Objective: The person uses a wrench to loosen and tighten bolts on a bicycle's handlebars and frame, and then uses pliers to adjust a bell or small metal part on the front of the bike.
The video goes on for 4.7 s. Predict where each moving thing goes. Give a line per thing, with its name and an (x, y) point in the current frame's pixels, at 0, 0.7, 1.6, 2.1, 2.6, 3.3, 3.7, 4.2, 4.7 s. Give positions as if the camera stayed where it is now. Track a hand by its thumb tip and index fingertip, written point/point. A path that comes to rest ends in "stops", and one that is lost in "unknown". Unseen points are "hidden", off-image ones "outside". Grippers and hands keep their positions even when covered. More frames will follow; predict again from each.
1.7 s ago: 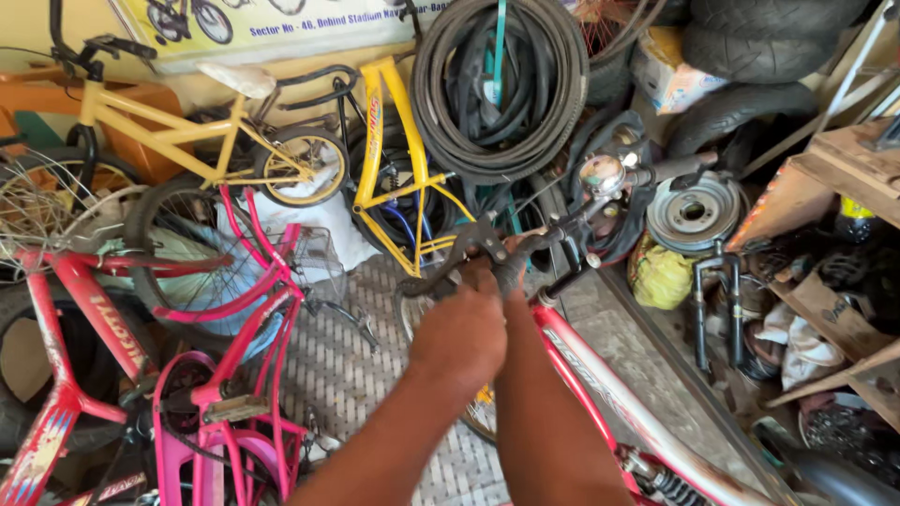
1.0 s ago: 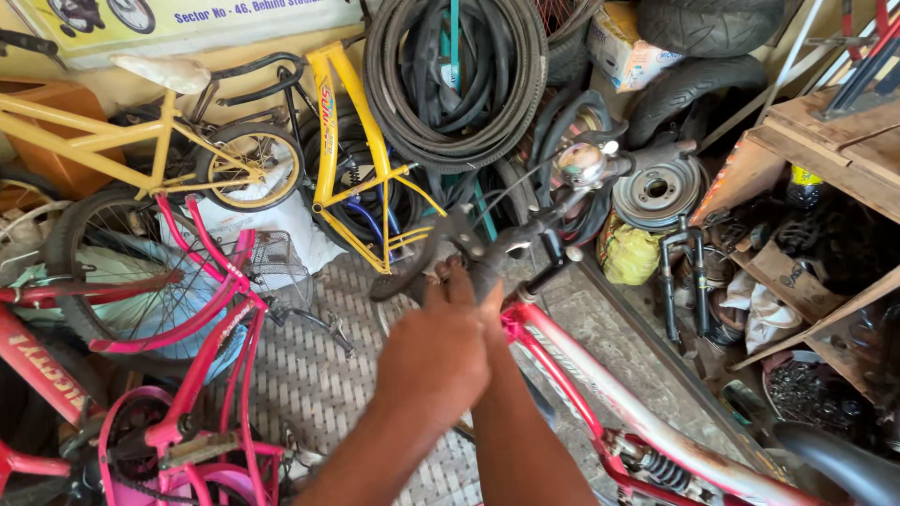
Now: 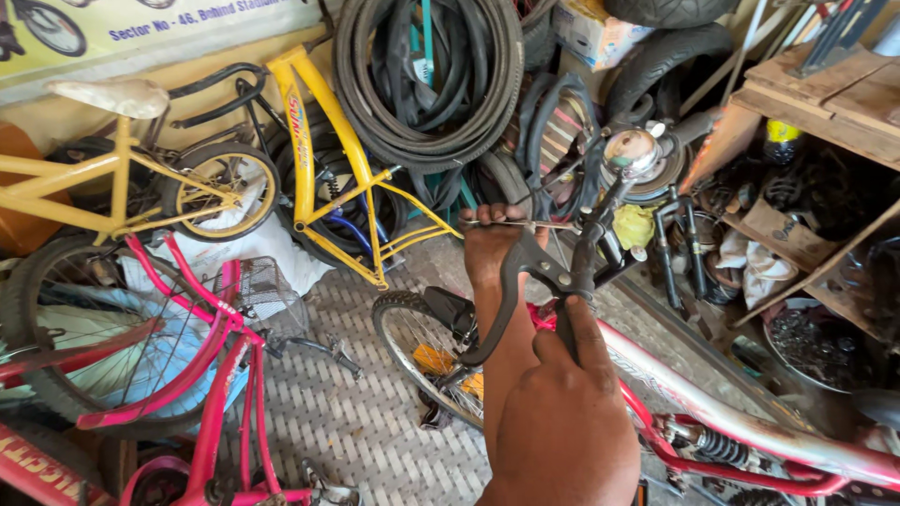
red and white bicycle: (731, 422) (746, 424) (799, 443) (826, 436) (763, 414) (787, 432) (773, 424) (760, 412) (733, 407)
small steel wrench: (520, 222) (521, 219) (527, 233) (530, 241) (530, 222) hidden hidden (521, 234) (518, 227)
left hand: (598, 387)/(562, 302) (585, 397)/(548, 310) (621, 422)/(568, 316) (634, 349)/(611, 283) (631, 381)/(581, 293) (578, 377)/(558, 278) (645, 421)/(580, 323) (641, 401)/(584, 326) (615, 419)/(567, 325)
right hand: (540, 218)/(510, 216) (543, 211)/(514, 213) (557, 279)/(531, 294) (522, 236)/(503, 242) (542, 206)/(523, 208) (566, 231)/(546, 257) (538, 256)/(516, 276) (542, 227)/(511, 232) (558, 228)/(510, 222)

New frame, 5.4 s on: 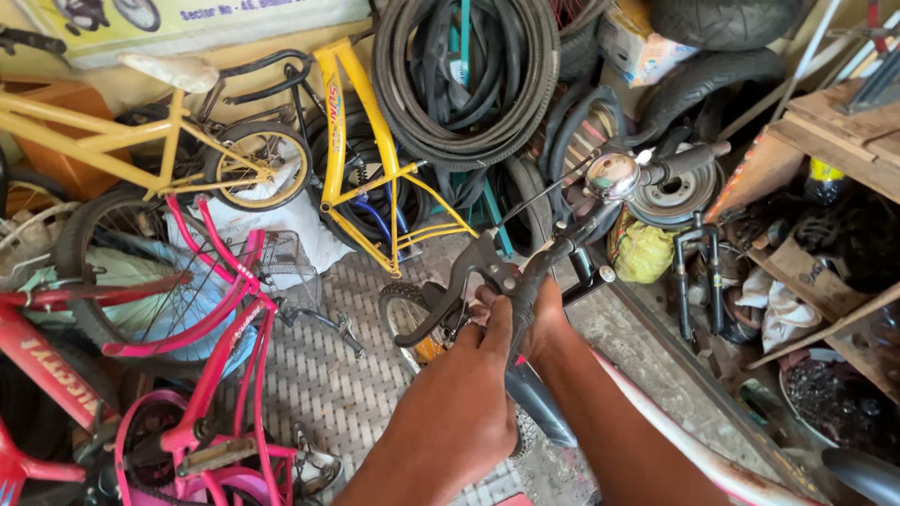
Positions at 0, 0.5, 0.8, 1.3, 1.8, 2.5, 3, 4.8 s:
red and white bicycle: (696, 450) (712, 456) (697, 444) (693, 435) (678, 422) (712, 428) (772, 468) outside
small steel wrench: (504, 246) (510, 262) (510, 251) (503, 242) (495, 235) (514, 234) (516, 347) hidden
left hand: (497, 401)/(486, 298) (583, 406)/(551, 311) (618, 419)/(549, 323) (612, 419)/(545, 319) (558, 417)/(514, 315) (532, 390)/(486, 280) (528, 402)/(508, 307) unknown
right hand: (523, 252)/(509, 271) (513, 253)/(484, 268) (523, 243)/(493, 253) (527, 233)/(491, 247) (537, 231)/(487, 233) (526, 233)/(485, 231) (546, 266)/(511, 277) unknown

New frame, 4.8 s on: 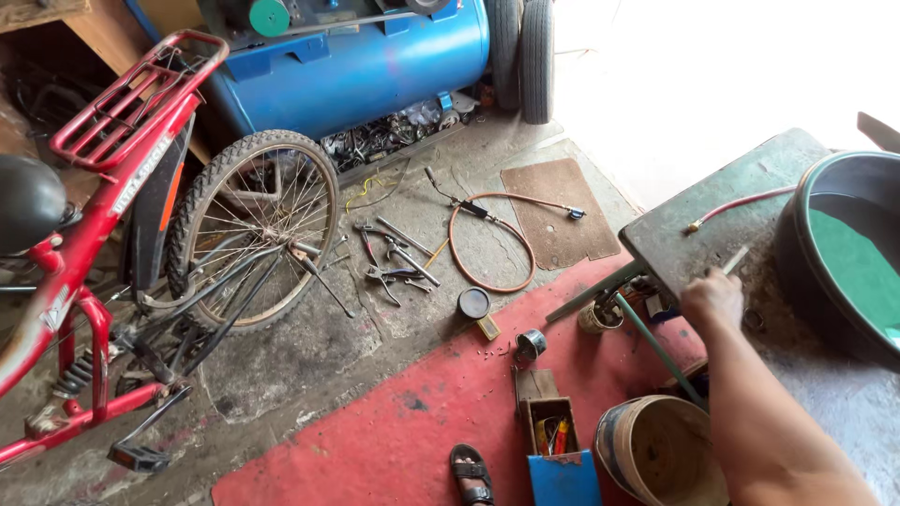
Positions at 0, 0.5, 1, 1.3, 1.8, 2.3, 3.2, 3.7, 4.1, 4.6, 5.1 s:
red and white bicycle: (49, 309) (49, 309) (120, 360) (138, 373) (170, 369) (55, 438) (139, 353) (139, 353) (139, 353) outside (190, 469)
small steel wrench: (731, 264) (699, 255) hidden hidden hidden hidden hidden hidden hidden hidden hidden
blue-handled pliers: (398, 277) (398, 277) (398, 277) (398, 277) (398, 277) (398, 277) (398, 277) (417, 260) (389, 227) (301, 88) (294, 193)
right hand: (699, 279)/(711, 267) (545, 219)/(564, 197) (138, 213)/(120, 176) (152, 242)/(110, 197) (179, 244)/(131, 207) (161, 236)/(122, 204) (401, 263)/(404, 254) (411, 260)/(412, 251) (387, 222)/(388, 220) (290, 94)/(286, 76) (308, 217)/(289, 207)

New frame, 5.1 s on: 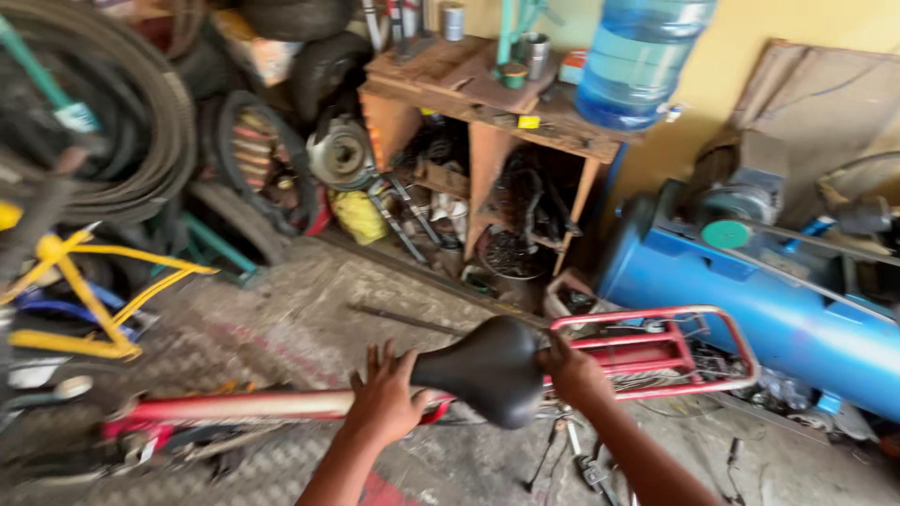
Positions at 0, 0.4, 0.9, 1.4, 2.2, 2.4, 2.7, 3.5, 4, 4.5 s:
red and white bicycle: (337, 406) (380, 420) (366, 428) (314, 451) (343, 434) (348, 438) (345, 438) (298, 445) (300, 435) (298, 438)
blue-handled pliers: (551, 340) (560, 359) (425, 356) (220, 352) outside (11, 458) (41, 377) outside outside outside
chrome bell cap: (68, 187) (68, 187) (68, 187) (68, 187) (68, 187) (68, 187) outside outside outside outside
left hand: (428, 396)/(410, 348) (441, 442)/(406, 384) (435, 456)/(393, 401) (366, 461)/(336, 436) outside outside outside outside outside outside
right hand: (542, 366)/(538, 346) (555, 372)/(561, 352) (503, 340)/(491, 315) (209, 386)/(194, 375) outside outside/(23, 501) (85, 438)/(79, 429) outside outside outside

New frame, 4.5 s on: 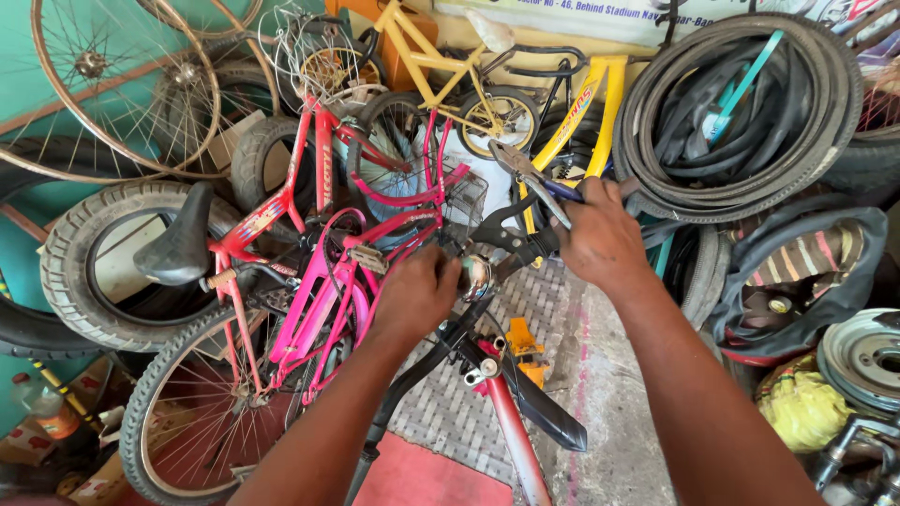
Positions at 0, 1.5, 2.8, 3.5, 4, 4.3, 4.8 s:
blue-handled pliers: (534, 180) (540, 170) (543, 174) (541, 169) (541, 168) (526, 200) (453, 253)
chrome bell cap: (472, 275) (473, 270) (477, 274) (478, 270) (477, 267) (481, 278) (482, 258)
right hand: (553, 227)/(562, 214) (553, 221)/(562, 208) (555, 222)/(565, 211) (556, 220)/(565, 208) (555, 220)/(565, 209) (539, 240)/(542, 218) (472, 324)/(490, 277)

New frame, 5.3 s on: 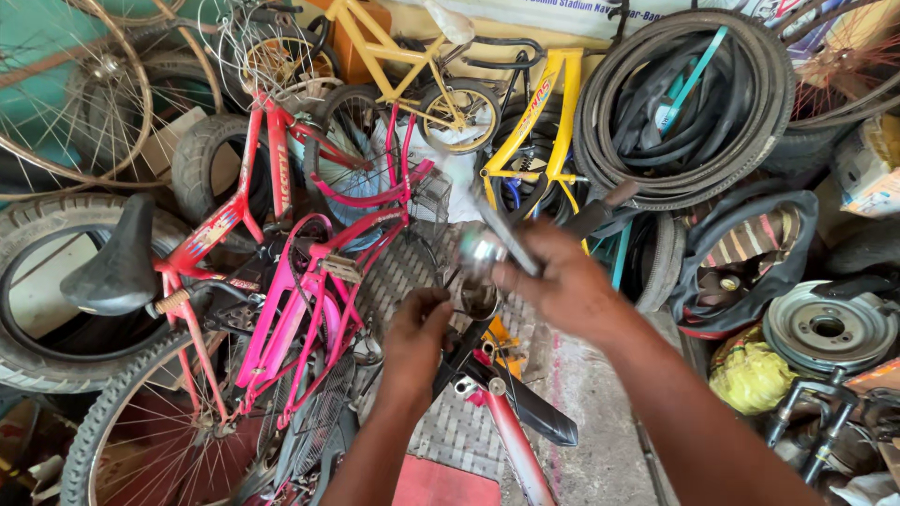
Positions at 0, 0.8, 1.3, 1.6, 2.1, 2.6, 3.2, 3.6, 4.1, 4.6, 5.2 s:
blue-handled pliers: (503, 232) (565, 126) (380, 251) (377, 288) (370, 327) (371, 326) (371, 327) (374, 327) (374, 323) (401, 284) (495, 225)
chrome bell cap: (481, 253) (548, 178) (453, 248) (398, 288) (390, 326) (391, 328) (391, 331) (395, 333) (398, 329) (425, 308) (463, 279)
left hand: (448, 305)/(450, 297) (453, 278)/(445, 290) (423, 250)/(431, 237) (371, 265)/(394, 261) (371, 305)/(390, 298) (373, 305)/(391, 298) (374, 307)/(392, 300) (379, 308)/(391, 300) (374, 303)/(389, 298) (389, 265)/(435, 268) (427, 267)/(441, 267)
right hand: (497, 273)/(492, 254) (547, 189)/(550, 178) (441, 294)/(426, 251) (436, 290)/(442, 259) (512, 261)/(524, 242) (512, 260)/(525, 240) (507, 260)/(518, 238) (508, 262)/(520, 241) (494, 246)/(507, 230) (451, 342)/(431, 266) (471, 283)/(484, 252)

